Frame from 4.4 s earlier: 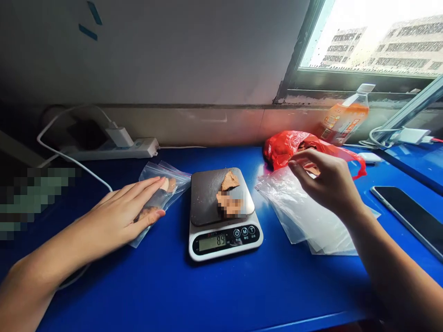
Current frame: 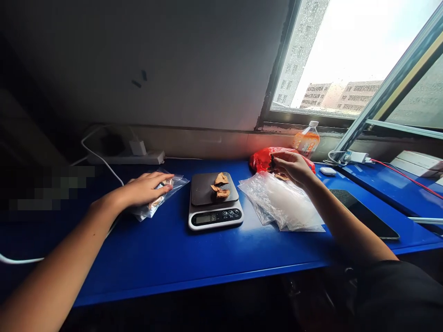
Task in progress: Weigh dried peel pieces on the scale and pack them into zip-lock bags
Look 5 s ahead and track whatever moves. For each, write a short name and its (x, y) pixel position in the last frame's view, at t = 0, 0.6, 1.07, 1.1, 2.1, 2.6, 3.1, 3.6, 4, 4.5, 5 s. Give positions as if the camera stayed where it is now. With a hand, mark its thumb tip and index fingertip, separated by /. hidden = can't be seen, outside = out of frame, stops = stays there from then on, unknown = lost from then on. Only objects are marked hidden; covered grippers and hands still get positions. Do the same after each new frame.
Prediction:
small dried peel piece: (274, 161) (240, 184) (230, 187) stops
clear zip-lock bag: hidden hidden hidden hidden (283, 201) (283, 201) (281, 199) (290, 230) (284, 246) (249, 254) (253, 256)
left hand: (174, 185)/(175, 176) (173, 186)/(175, 177) (173, 187)/(174, 177) (173, 187)/(174, 177) (174, 189)/(175, 179) (174, 189)/(175, 179) (172, 190)/(168, 176) (239, 184)/(253, 175) (247, 210)/(253, 208) (242, 213)/(245, 220) (226, 226)/(249, 223)
right hand: (273, 160)/(271, 160) (244, 191)/(240, 193) (248, 181)/(241, 182) (252, 178)/(244, 178) (258, 184)/(251, 183) (258, 186)/(249, 182) (257, 180)/(251, 177) (263, 191)/(263, 180) (260, 208)/(263, 203) (270, 221)/(282, 226) (267, 220)/(269, 223)

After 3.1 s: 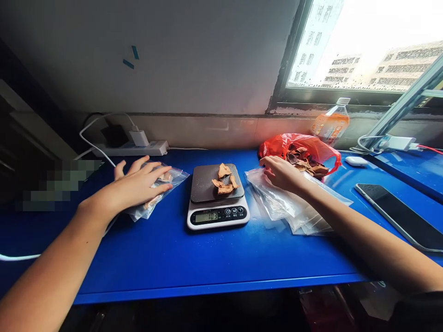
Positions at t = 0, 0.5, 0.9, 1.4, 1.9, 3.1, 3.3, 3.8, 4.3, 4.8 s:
curled dried peel piece: (224, 187) (224, 187) (224, 187) (224, 187) (224, 187) hidden hidden (223, 188) (224, 173) hidden
clear zip-lock bag: (294, 196) (306, 244) (297, 266) (251, 271) (256, 275) (177, 202) (169, 189) (151, 177) (158, 184) (148, 183)
left hand: (172, 184)/(170, 169) (240, 183)/(258, 172) (250, 214)/(257, 213) (243, 218)/(247, 228) (222, 236)/(251, 232) (254, 241)/(241, 166) (222, 210)/(210, 144) (201, 182)/(186, 138) (206, 192)/(195, 151) (202, 193)/(184, 143)
right hand: (266, 173)/(260, 169) (272, 189)/(271, 177) (267, 210)/(271, 206) (279, 228)/(295, 240) (276, 226)/(277, 233) (218, 223)/(217, 215) (216, 208)/(202, 192) (226, 201)/(222, 190) (233, 178)/(232, 179) (220, 165)/(213, 156)

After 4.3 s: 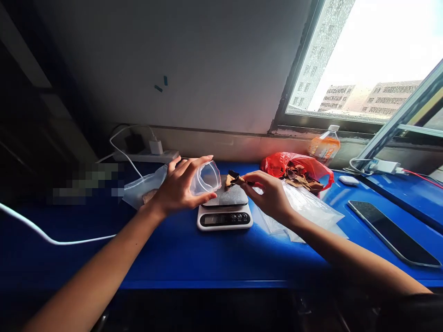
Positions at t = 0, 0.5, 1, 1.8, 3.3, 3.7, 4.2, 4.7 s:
clear zip-lock bag: (187, 182) (183, 180) (189, 184) (201, 185) (193, 211) (196, 231) (204, 233) (197, 218)
left hand: (216, 195)/(210, 160) (214, 195)/(202, 153) (219, 200)/(210, 156) (231, 205)/(213, 156) (205, 181)/(197, 184) (215, 190)/(217, 188) (220, 189)/(220, 191) (207, 175)/(209, 178)
right hand: (241, 184)/(239, 185) (228, 173)/(223, 165) (225, 171)/(220, 169) (222, 188)/(229, 197) (231, 198)/(228, 186) (220, 193)/(219, 180) (224, 193)/(224, 178) (224, 187)/(227, 176)

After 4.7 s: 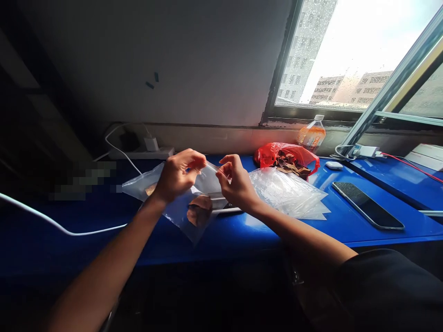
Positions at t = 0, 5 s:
clear zip-lock bag: (196, 203) (158, 184)
left hand: (203, 164)/(205, 167) (184, 168)/(182, 164)

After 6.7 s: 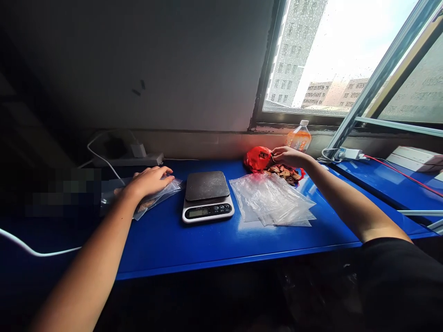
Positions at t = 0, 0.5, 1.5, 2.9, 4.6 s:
large dark curled dried peel: (276, 155) (288, 159) (211, 184) stops
left hand: (173, 177)/(171, 174) (173, 177)/(172, 174) (171, 182)/(172, 179) (178, 183)/(180, 180) (247, 157)/(249, 151)
right hand: (275, 162)/(272, 161) (291, 162)/(289, 159) (252, 163)/(247, 161) (279, 162)/(286, 166) unknown

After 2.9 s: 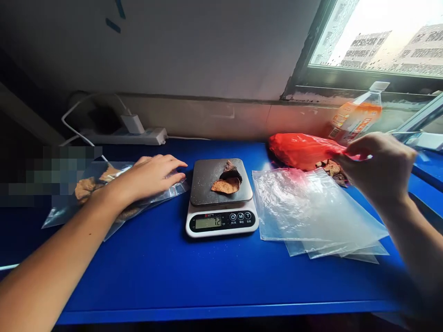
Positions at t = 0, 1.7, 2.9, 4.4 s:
red plastic bag of peels: (309, 154) (312, 156) (299, 156) (297, 154)
left hand: (180, 171)/(184, 165) (289, 145)/(292, 133) (174, 156)/(178, 157) (189, 166)/(192, 169)

